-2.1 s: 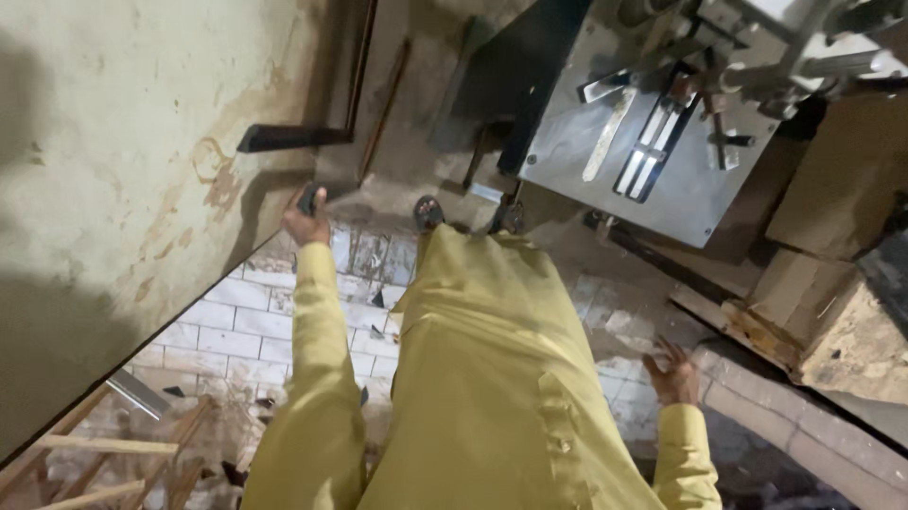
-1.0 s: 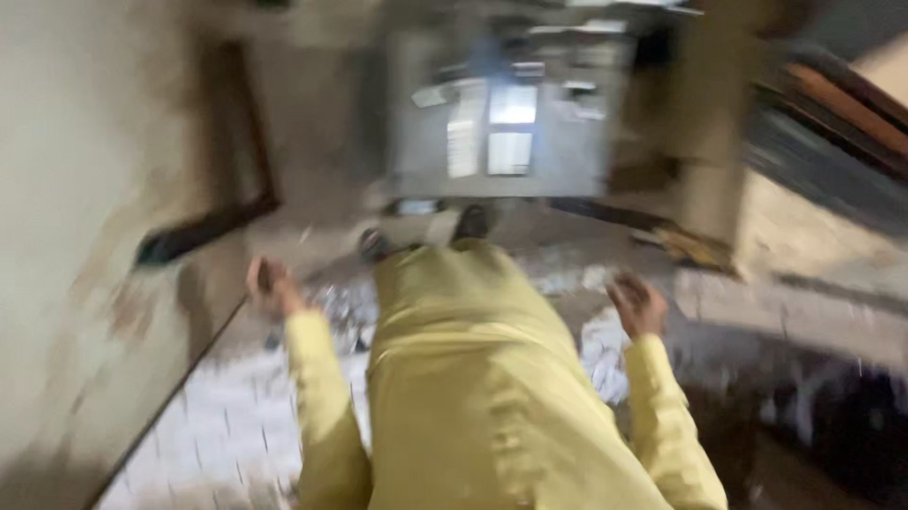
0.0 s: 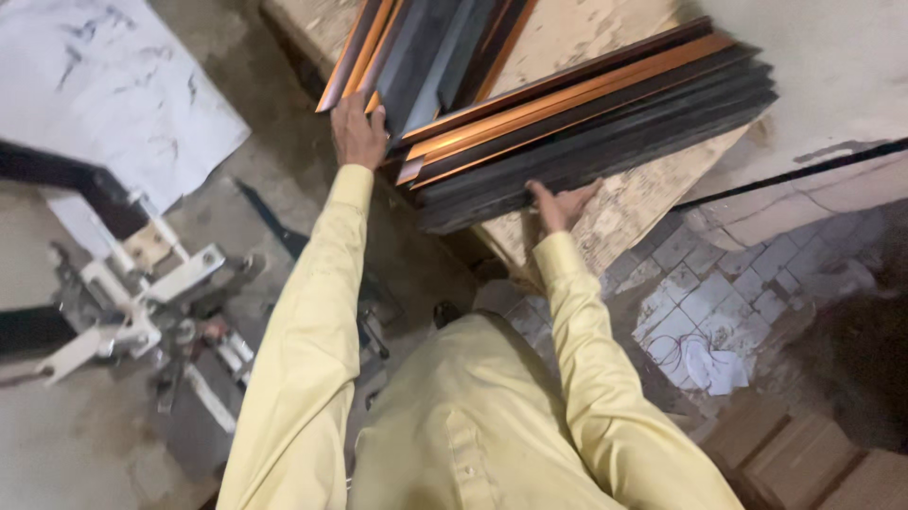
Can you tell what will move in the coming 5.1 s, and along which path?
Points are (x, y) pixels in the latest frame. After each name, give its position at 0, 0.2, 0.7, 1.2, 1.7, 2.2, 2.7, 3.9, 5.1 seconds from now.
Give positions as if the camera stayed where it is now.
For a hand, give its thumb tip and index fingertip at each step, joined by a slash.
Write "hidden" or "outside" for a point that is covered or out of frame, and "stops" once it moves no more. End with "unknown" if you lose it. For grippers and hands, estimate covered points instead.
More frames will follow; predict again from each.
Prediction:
black and copper moulding strip: hidden hidden (417, 34) (345, 124) (268, 231) (227, 478) (211, 442) (214, 442) (221, 460)
black and copper moulding strip: (596, 167) (596, 173) (593, 171) (618, 232) (560, 267) (430, 346) (424, 326) (389, 316) (385, 337)
left hand: (388, 94)/(361, 68) (420, 92)/(378, 48) (395, 122)/(387, 97) (375, 301)/(351, 271) (322, 377)/(280, 332) outside/(200, 502) (229, 467)/(187, 452) (247, 339)/(209, 335) (260, 360)/(214, 357)
right hand: (527, 175)/(606, 171) (526, 180)/(609, 179) (537, 192)/(581, 187) (575, 230)/(605, 230) (535, 289)/(586, 253) (437, 355)/(401, 316) (400, 330)/(383, 295) (297, 301)/(286, 276) (306, 330)/(299, 299)

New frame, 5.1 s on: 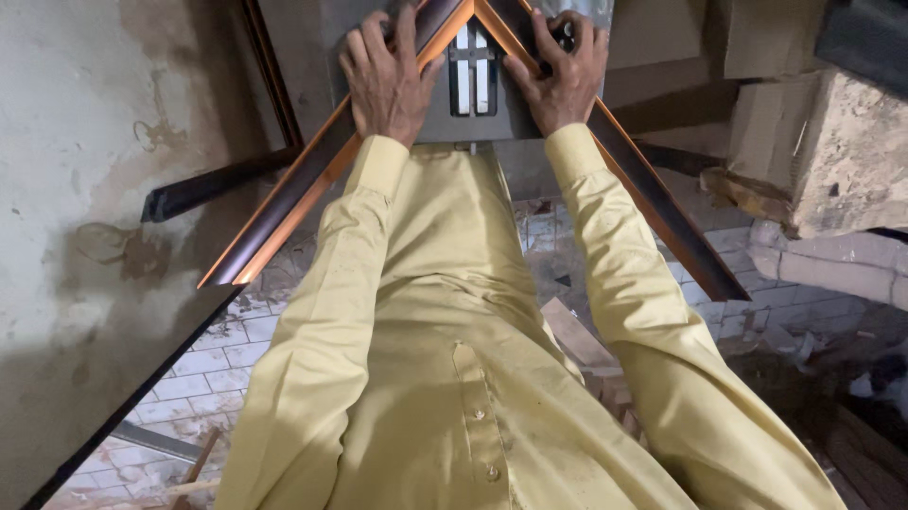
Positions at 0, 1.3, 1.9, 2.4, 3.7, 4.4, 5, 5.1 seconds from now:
black and copper moulding strip: (338, 142) (333, 156) (325, 114) (322, 111) (323, 118) (305, 183) (196, 258) (233, 271)
black and copper moulding strip: (610, 142) (598, 160) (621, 126) (615, 119) (611, 133) (595, 185) (288, 286) (298, 249)
left hand: (440, 58)/(409, 6) (432, 86)/(401, 58) (439, 27)/outside (439, 30)/outside (430, 50)/outside (311, 253)/(239, 204) (193, 196)/(154, 192) (196, 211)/(171, 215)
right hand: (506, 63)/(539, 15) (495, 87)/(531, 37) (504, 29)/outside (500, 33)/outside (504, 44)/outside (622, 204)/(650, 190) (351, 254)/(332, 257) (399, 229)/(379, 224)

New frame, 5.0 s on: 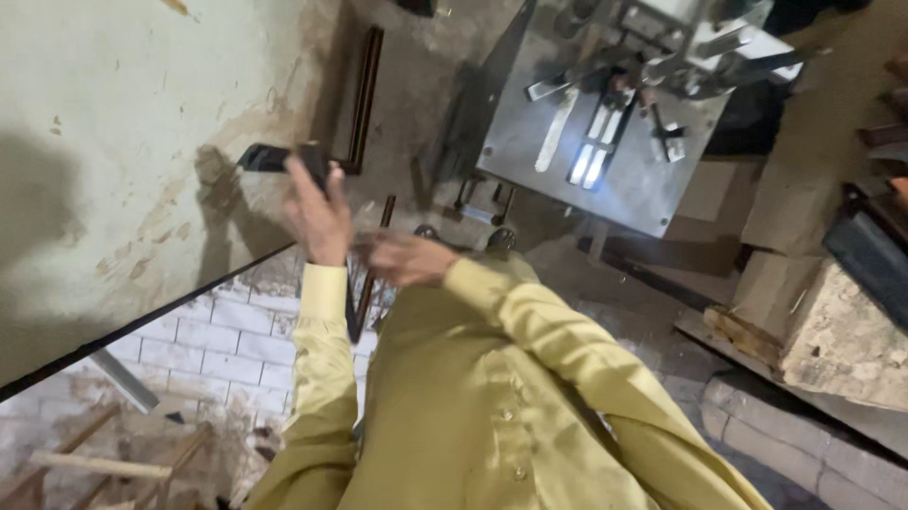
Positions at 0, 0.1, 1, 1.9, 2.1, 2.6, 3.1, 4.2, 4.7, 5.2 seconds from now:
black and copper moulding strip: (324, 213) (322, 240) (318, 166) (301, 169) stops
black and copper moulding strip: (373, 269) (379, 245) (363, 87) hidden hidden hidden hidden (415, 99) stops
black and copper moulding strip: hidden hidden hidden hidden hidden outside outside (532, 204) (454, 145) (461, 138)
black and copper moulding strip: hidden hidden hidden outside outside outside (877, 349) (695, 347) (659, 275) (677, 246)
left hand: (343, 165)/(312, 149) (316, 178)/(291, 172) (299, 139)/(281, 142) (432, 137)/(422, 128) (722, 212)/(747, 189) outside outside (435, 234)/(451, 180) (437, 184)/(436, 126) (472, 160)/(480, 109)
right hand: (403, 269)/(386, 265) (453, 264)/(438, 253) (623, 418)/(639, 387) (847, 298)/(803, 296) (881, 247)/(880, 293) (845, 253)/(891, 291) (833, 314)/(848, 339) (659, 304)/(733, 270) (609, 207)/(647, 175) (616, 149)/(644, 122)

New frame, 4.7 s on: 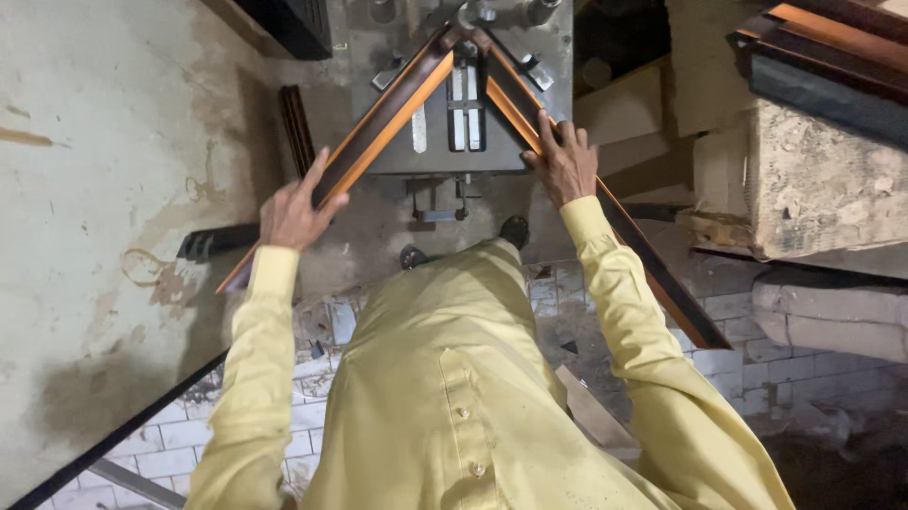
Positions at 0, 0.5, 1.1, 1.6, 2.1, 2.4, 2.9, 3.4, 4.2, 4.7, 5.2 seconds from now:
black and copper moulding strip: (348, 159) (353, 150) (347, 162) (348, 187) (351, 188) (352, 189) (356, 183) (354, 192) (356, 186) (352, 164) (358, 160)
black and copper moulding strip: (596, 198) (602, 163) (595, 166) (588, 187) (590, 184) (591, 187) (589, 187) (584, 193) (587, 179) (586, 162) (587, 164)
left hand: (349, 200)/(323, 149) (374, 165)/(357, 117) (440, 98)/(416, 57) (440, 117)/(420, 75) (442, 114)/(420, 80) (443, 121)/(420, 83) (442, 127)/(419, 102) (440, 133)/(416, 113) (442, 126)/(418, 103) (445, 102)/(420, 65) (402, 141)/(364, 123)
right hand: (526, 155)/(544, 111) (511, 99)/(522, 64) (498, 93)/(518, 52) (499, 116)/(518, 79) (502, 121)/(519, 85) (502, 121)/(520, 85) (496, 129)/(513, 94) (493, 135)/(513, 100) (496, 123)/(517, 88) (493, 97)/(515, 58) (491, 100)/(513, 63)

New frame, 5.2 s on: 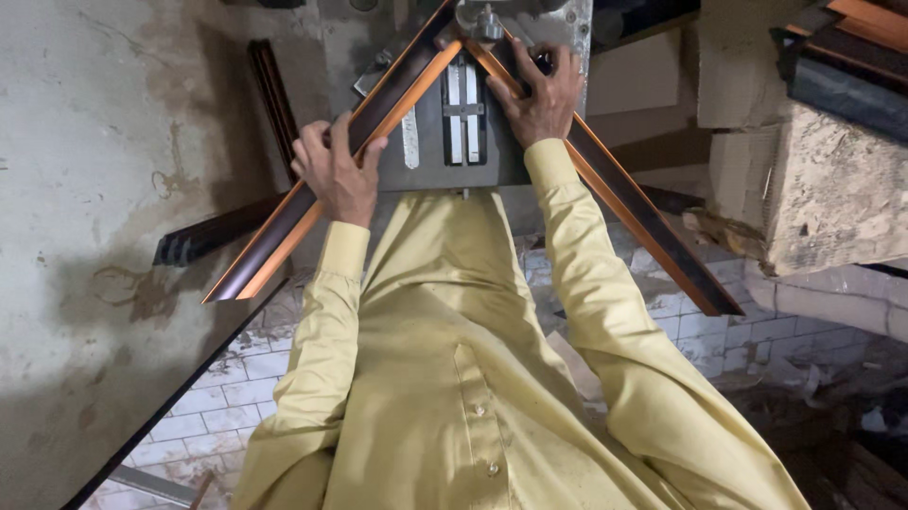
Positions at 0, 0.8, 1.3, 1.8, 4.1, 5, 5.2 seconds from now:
black and copper moulding strip: (338, 163) (336, 168) (335, 166) (335, 146) (262, 221) hidden hidden
black and copper moulding strip: (596, 167) (602, 175) (601, 180) (608, 165) (255, 123) hidden hidden
left hand: (387, 140)/(343, 118) (397, 138)/(355, 114) (396, 140)/(351, 116) (331, 213)/(287, 162) (223, 223)/(215, 260) (793, 96)/(848, 71) (758, 118)/(770, 106)
right hand: (489, 84)/(516, 41) (489, 84)/(520, 42) (485, 83)/(515, 40) (587, 179)/(636, 135) unknown

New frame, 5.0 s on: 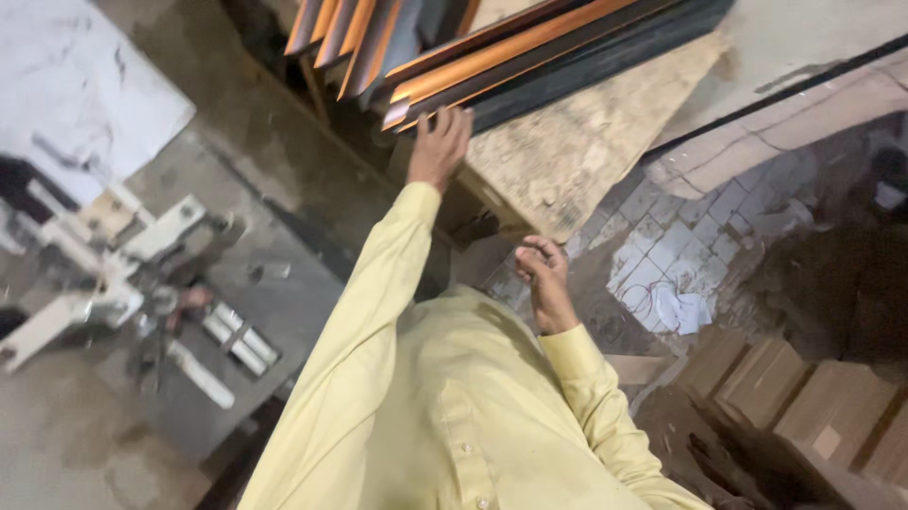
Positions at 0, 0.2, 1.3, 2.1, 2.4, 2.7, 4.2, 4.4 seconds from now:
black and copper moulding strip: (305, 21) (305, 21) outside (334, 186) (227, 461) (201, 423) (224, 438) (226, 445)
black and copper moulding strip: (582, 74) (573, 93) (748, 203) (457, 248) (437, 301) (417, 274) stops
left hand: (458, 135)/(467, 102) (459, 157)/(461, 144) (335, 17)/outside (350, 332)/(284, 290) (256, 465)/(199, 448) (223, 416)/(169, 404) (246, 324)/(211, 326) (247, 323)/(210, 327)
right hand: (521, 254)/(525, 242) (530, 221)/(530, 211) (642, 256)/(697, 228) (460, 284)/(468, 223) (399, 319)/(380, 278) (384, 289)/(363, 253) (295, 277)/(291, 251) (297, 276)/(293, 248)

